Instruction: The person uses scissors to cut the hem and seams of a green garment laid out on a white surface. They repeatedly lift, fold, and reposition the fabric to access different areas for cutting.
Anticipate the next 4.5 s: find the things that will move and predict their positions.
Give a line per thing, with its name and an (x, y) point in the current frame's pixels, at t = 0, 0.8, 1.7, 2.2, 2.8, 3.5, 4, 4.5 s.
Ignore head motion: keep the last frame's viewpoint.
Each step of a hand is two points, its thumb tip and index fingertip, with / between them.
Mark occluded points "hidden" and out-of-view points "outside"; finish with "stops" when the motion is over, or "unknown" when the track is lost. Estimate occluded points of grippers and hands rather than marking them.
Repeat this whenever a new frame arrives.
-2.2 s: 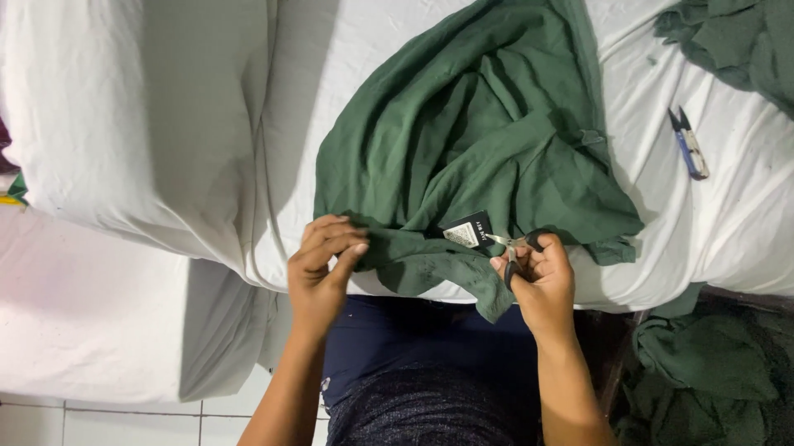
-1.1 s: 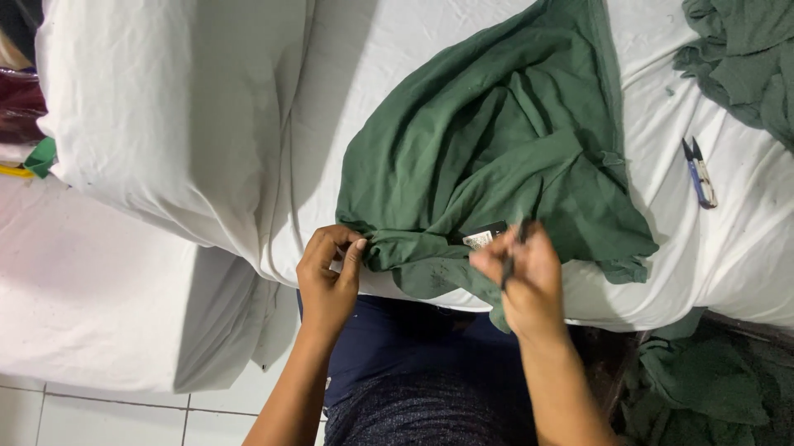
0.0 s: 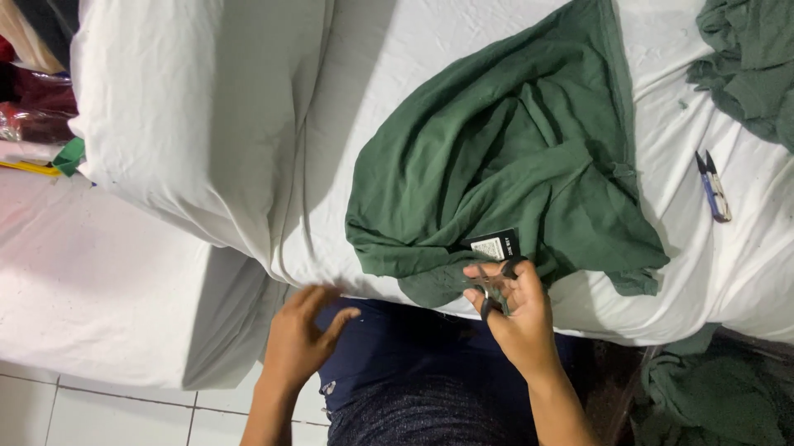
green garment with black tag: (506, 167) (519, 178) (520, 176) (516, 177) (519, 188) (510, 184) stops
black-handled scissors: (494, 291) (523, 294) (545, 290) (546, 300) (521, 313) (569, 301) (545, 268) (523, 287)
left hand: (356, 311)/(342, 300) (345, 195)/(364, 220) (388, 244)/(380, 233) (455, 300)/(457, 244) (434, 298)/(442, 288) (420, 304)/(439, 253) (429, 301)/(442, 291) (388, 257)/(388, 243)
right hand: (467, 294)/(484, 276) (480, 288)/(515, 286) (519, 287)/(544, 278) (515, 304)/(540, 291) (486, 325)/(508, 319) (526, 307)/(547, 288) (517, 263)/(536, 260) (518, 286)/(517, 266)

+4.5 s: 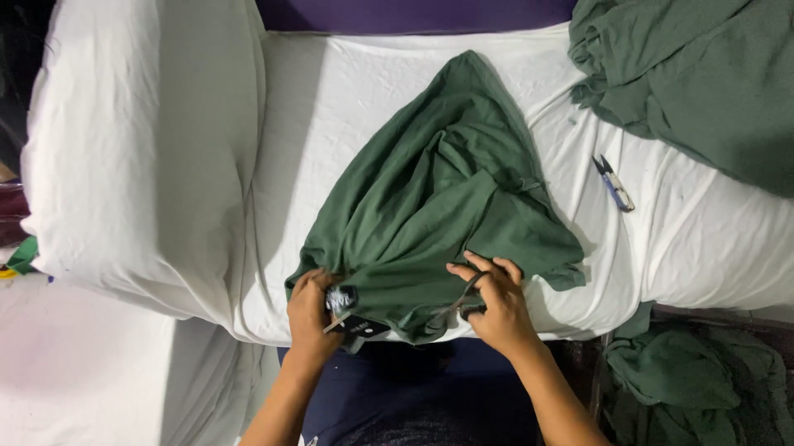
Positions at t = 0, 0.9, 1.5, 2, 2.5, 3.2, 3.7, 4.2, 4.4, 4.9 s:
green garment with black tag: (437, 211) (429, 219) (428, 217) (427, 215) (425, 213) (422, 210) stops
black-handled scissors: (466, 297) (513, 255) (536, 288) (468, 310) (460, 242) (426, 219) (477, 240) (451, 208) (454, 211) (424, 214)
left hand: (339, 293)/(338, 280) (311, 219)/(292, 211) (356, 276)/(345, 263) (360, 281)/(354, 261) (419, 237)/(403, 218) (390, 227)/(390, 228) (391, 226)/(390, 227) (409, 193)/(405, 194) (388, 192)/(390, 199) (397, 222)/(398, 218)
right hand: (464, 298)/(455, 279) (486, 256)/(518, 242) (516, 296)/(543, 277) (454, 344)/(457, 274) (434, 257)/(448, 254) (413, 231)/(435, 221) (440, 261)/(454, 246) (436, 215)/(456, 211) (435, 221)/(454, 214) (416, 224)/(433, 207)

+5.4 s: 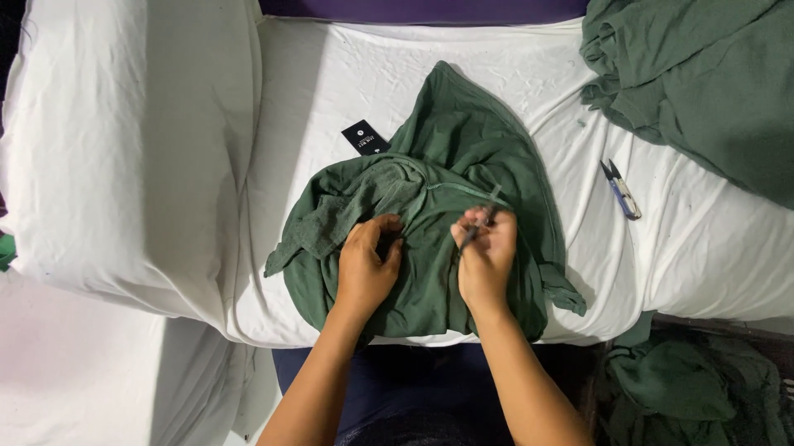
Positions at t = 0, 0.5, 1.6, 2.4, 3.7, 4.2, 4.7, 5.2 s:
green garment with black tag: (428, 217) (425, 218) (421, 220) (440, 221) (450, 216) (434, 219) (430, 221) (449, 221)
black-handled scissors: (480, 223) (431, 244) (424, 277) (462, 287) (432, 290) (467, 236) (439, 240) (436, 247)
left hand: (398, 241)/(397, 225) (338, 267)/(342, 256) (342, 290)/(342, 283) (323, 289)/(305, 284) (369, 309)/(347, 286) (278, 278)/(280, 273) (276, 255)/(283, 248) (342, 246)/(333, 185)
right hand: (452, 224)/(482, 215) (418, 251)/(430, 238) (410, 283)/(429, 270) (438, 287)/(460, 275) (394, 298)/(436, 271) (447, 246)/(476, 233) (411, 239)/(437, 223) (407, 248)/(423, 242)

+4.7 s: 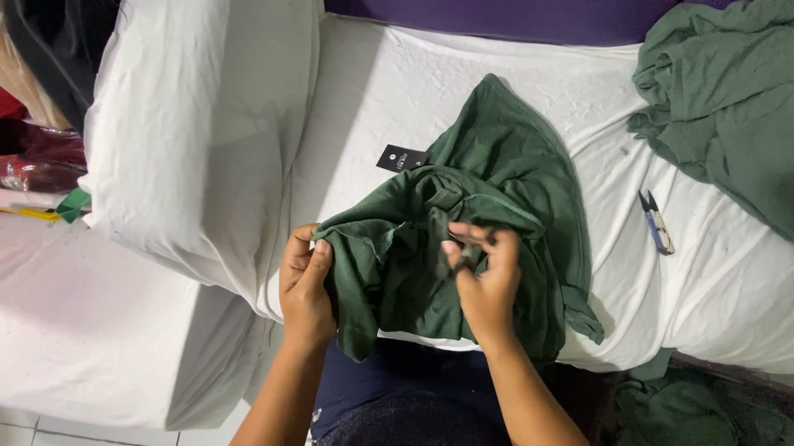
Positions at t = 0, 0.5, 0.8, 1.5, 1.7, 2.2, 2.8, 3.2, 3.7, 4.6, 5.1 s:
green garment with black tag: (465, 229) (485, 232) (484, 228) (480, 231) (479, 232) (484, 252) (481, 255) (473, 244) (468, 239) stops
black-handled scissors: (471, 248) (466, 254) (516, 261) (517, 262) (517, 265) (484, 329) (449, 342) (442, 319) (437, 313) (446, 323) (448, 323)
left hand: (319, 242)/(325, 236) (384, 242)/(383, 185) (374, 294)/(372, 257) (363, 287)/(361, 275) (362, 310)/(375, 278) (392, 315)/(367, 287) (395, 320)/(400, 310) (395, 312)/(405, 304) (396, 315)/(403, 308) (395, 308)/(396, 306) (399, 312)/(396, 310)
right hand: (444, 243)/(472, 232) (439, 252)/(455, 247) (473, 254)/(500, 255) (480, 260)/(506, 258) (484, 268)/(509, 256) (455, 345)/(502, 283) (436, 359)/(478, 339) (446, 333)/(477, 317) (451, 320)/(475, 315) (443, 347)/(483, 326) (448, 337)/(482, 336)

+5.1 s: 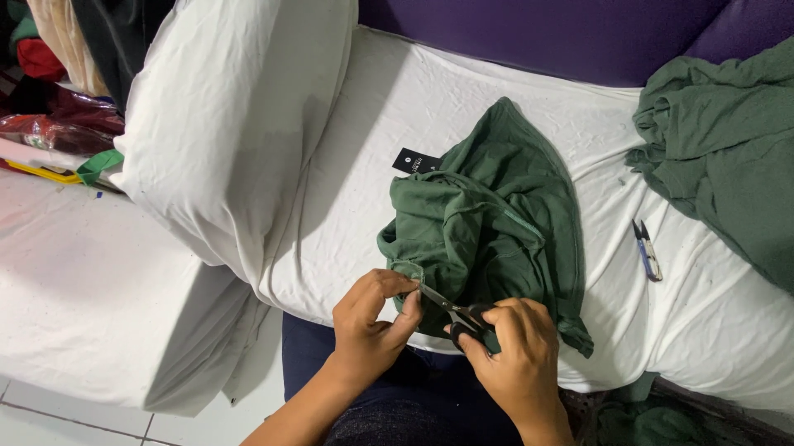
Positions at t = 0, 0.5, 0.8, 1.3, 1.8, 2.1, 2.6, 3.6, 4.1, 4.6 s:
left hand: (416, 291)/(413, 287) (409, 278)/(405, 285) (409, 277)/(413, 280) (412, 278)/(414, 281) (409, 277)/(412, 279) (411, 285)/(413, 278) (415, 288)/(413, 280) (418, 286)/(415, 279) (414, 274)/(414, 277) (413, 278)/(414, 279)
right hand: (454, 326)/(488, 325) (441, 335)/(480, 318) (443, 325)/(475, 311) (454, 315)/(476, 305) (445, 321)/(484, 307) (451, 321)/(476, 311) (458, 313)/(484, 315) (456, 318)/(484, 316) (443, 315)/(476, 306) (457, 312)/(478, 308)

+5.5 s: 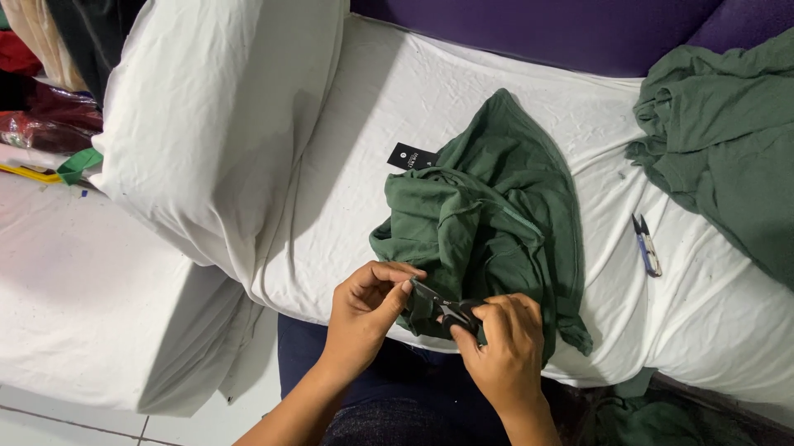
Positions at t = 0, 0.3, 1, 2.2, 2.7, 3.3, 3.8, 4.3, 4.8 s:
green garment with black tag: (481, 223) (482, 225) (485, 244) (476, 248) (486, 246) (505, 250) stops
black-handled scissors: (447, 307) (464, 304) (440, 347) (489, 378) (568, 375) (460, 357) (455, 337) (446, 368) (437, 360)
left hand: (410, 283)/(410, 284) (402, 279)/(406, 279) (320, 285)/(316, 294) (275, 243)/(276, 249) (283, 259)/(291, 258) (423, 313)/(423, 309) (430, 314)/(429, 308) (421, 301)/(424, 304) (426, 306)/(429, 309)
right hand: (452, 316)/(476, 320) (446, 326)/(482, 317) (425, 366)/(454, 363) (470, 381)/(498, 362) (542, 371)/(584, 381) (443, 373)/(476, 369) (454, 347)/(485, 344) (436, 388)/(430, 379) (434, 379)/(422, 383)

